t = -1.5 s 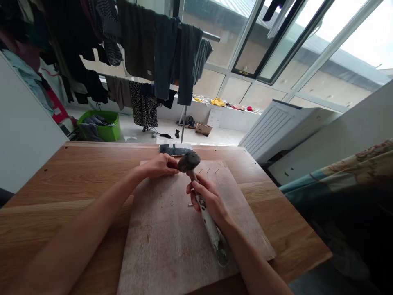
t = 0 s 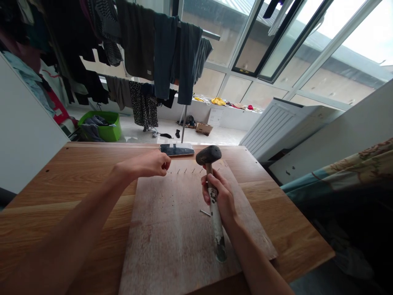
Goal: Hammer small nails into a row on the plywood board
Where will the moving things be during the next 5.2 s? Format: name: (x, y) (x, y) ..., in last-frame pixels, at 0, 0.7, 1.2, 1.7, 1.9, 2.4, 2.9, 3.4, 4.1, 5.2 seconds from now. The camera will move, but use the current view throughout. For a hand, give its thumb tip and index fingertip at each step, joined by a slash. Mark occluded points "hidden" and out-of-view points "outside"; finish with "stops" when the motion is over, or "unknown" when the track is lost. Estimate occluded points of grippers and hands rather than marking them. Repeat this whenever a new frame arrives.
rubber mallet with white handle: (213, 199) (209, 202) (193, 204) (211, 198) (224, 193) (217, 195) (212, 198) (196, 203) (182, 210) (212, 215)
small silver nail: (205, 213) (205, 213) (205, 213) (205, 213) (209, 215) (174, 174) (164, 170) (163, 172) (162, 172) (166, 172)
left hand: (161, 172)/(161, 174) (172, 173)/(171, 174) (172, 172)/(171, 174) (180, 177)/(176, 175) (205, 215)/(205, 218) (167, 180)/(169, 187) (162, 171)/(164, 175) (166, 173)/(164, 175) (164, 173)/(165, 175) (133, 230)/(148, 178)
right hand: (208, 174)/(204, 173) (202, 176)/(198, 175) (182, 181)/(177, 179) (202, 172)/(196, 168) (221, 166)/(214, 162) (212, 169)/(207, 167) (205, 173)/(201, 171) (186, 175)/(179, 170) (168, 185)/(165, 184) (253, 236)/(251, 216)

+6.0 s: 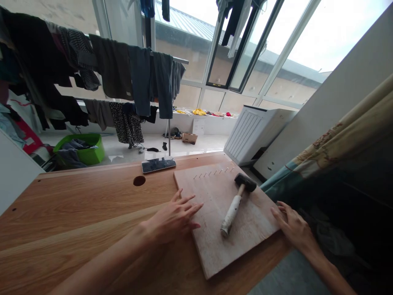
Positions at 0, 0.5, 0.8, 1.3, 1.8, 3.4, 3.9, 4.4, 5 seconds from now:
rubber mallet with white handle: (237, 202) (237, 202) (237, 202) (237, 202) (237, 202) (237, 202) (237, 202) (237, 202) (225, 230)
plywood board: (225, 208) (181, 223) (182, 223) (182, 223) (182, 223) (75, 269) (86, 266) (184, 229) (181, 223)
left hand: (199, 227)/(205, 206) (144, 206)/(149, 191) (157, 187)/(161, 182) (163, 184)/(171, 178) (176, 182)/(182, 177) unknown
right hand: (273, 208)/(274, 203) (231, 195)/(227, 191) (202, 178)/(199, 178) (191, 179)/(191, 184) (180, 182)/(178, 186) (164, 270)/(156, 238) (168, 262)/(157, 245) (223, 224)/(222, 212) (218, 223)/(220, 228)

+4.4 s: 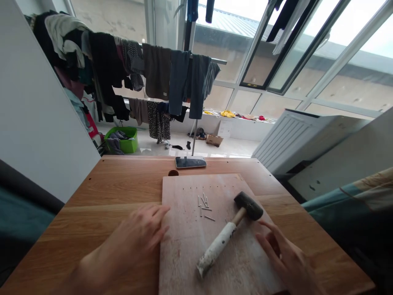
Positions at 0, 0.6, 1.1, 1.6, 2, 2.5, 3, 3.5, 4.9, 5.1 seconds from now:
rubber mallet with white handle: (231, 228) (264, 243) (269, 244) (267, 246) (269, 247) (270, 247) (269, 247) (269, 246) (273, 246) (272, 245)
small silver nail: hidden hidden hidden (223, 206) (224, 188) (235, 186) (234, 182) stops
left hand: (167, 224)/(172, 213) (218, 223)/(222, 207) (238, 235)/(235, 209) (217, 223)/(216, 222) (220, 194)/(222, 196) (232, 187)/(233, 187) (230, 192)/(231, 193) (229, 190)/(233, 186) (236, 184)/(237, 182) (235, 184)/(238, 183)
right hand: (259, 234)/(256, 222) (255, 232)/(254, 237) (261, 232)/(262, 213) (259, 232)/(257, 217) (259, 232)/(256, 218) (259, 229)/(256, 220) (258, 230)/(255, 221) (259, 229)/(255, 220) (259, 223)/(253, 223) (257, 223)/(254, 223)

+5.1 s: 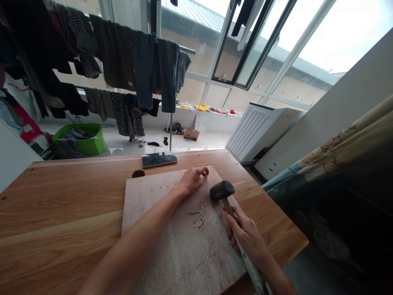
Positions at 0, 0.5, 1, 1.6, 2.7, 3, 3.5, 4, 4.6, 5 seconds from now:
rubber mallet with white handle: (238, 232) (237, 226) (233, 207) (229, 211) (228, 210) (227, 211) (228, 211) (221, 207) (223, 210) (222, 211)
left hand: (206, 178)/(209, 176) (206, 178)/(210, 171) (206, 178)/(209, 169) (206, 179)/(209, 170) (193, 185)/(194, 186) (193, 180)/(197, 182) (199, 179)/(202, 177) stops
right hand: (225, 214)/(223, 214) (226, 203)/(223, 204) (228, 187)/(222, 185) (223, 190)/(217, 188) (221, 189)/(218, 191) (220, 189)/(218, 190) (220, 189)/(218, 190) (216, 186)/(210, 182) (215, 189)/(209, 184) (216, 190)/(209, 183)

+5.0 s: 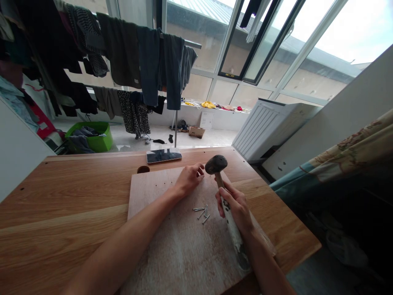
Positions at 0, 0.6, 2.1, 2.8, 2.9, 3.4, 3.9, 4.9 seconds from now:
rubber mallet with white handle: (227, 208) (224, 209) (228, 208) (225, 210) (224, 210) (220, 212) (220, 212) (223, 210)
left hand: (203, 176)/(206, 172) (202, 177)/(206, 172) (189, 180)/(191, 183) (197, 179)/(198, 179) (197, 178)/(197, 179) stops
right hand: (220, 187)/(213, 180) (216, 189)/(210, 187) (222, 186)/(217, 183) (218, 191)/(212, 184) (217, 192)/(211, 184) (212, 195)/(205, 190) (211, 194)/(204, 189) (216, 192)/(211, 191)

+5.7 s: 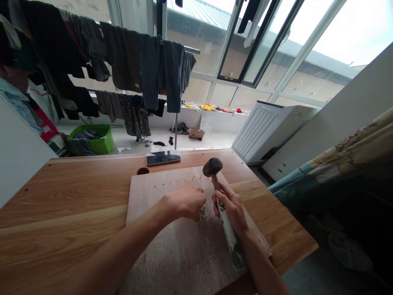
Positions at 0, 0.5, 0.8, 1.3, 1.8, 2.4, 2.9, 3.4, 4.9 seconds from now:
rubber mallet with white handle: (222, 210) (222, 210) (220, 209) (214, 211) (211, 214) (229, 216) (233, 223) (234, 224) (202, 211)
small silver nail: (201, 210) (184, 172) (186, 178) (185, 178) (186, 178) (185, 179) (184, 179) (184, 179) hidden
small silver nail: hidden (196, 220) (196, 220) (196, 220) (196, 220) (196, 220) (200, 217) (176, 177) (178, 180)
left hand: (196, 217)/(194, 212) (184, 174)/(186, 170) (185, 181)/(185, 179) (185, 181)/(186, 180) (185, 181)/(187, 180) (191, 197)/(189, 190) (193, 217)/(195, 221) (176, 177)/(179, 175) (179, 180)/(178, 182)
right hand: (215, 190)/(210, 185) (215, 191)/(210, 187) (213, 191)/(209, 189) (207, 195)/(201, 193) (202, 196)/(195, 190) (215, 196)/(213, 192) (219, 205)/(220, 207) (220, 205)/(220, 206) (190, 189)/(187, 187)

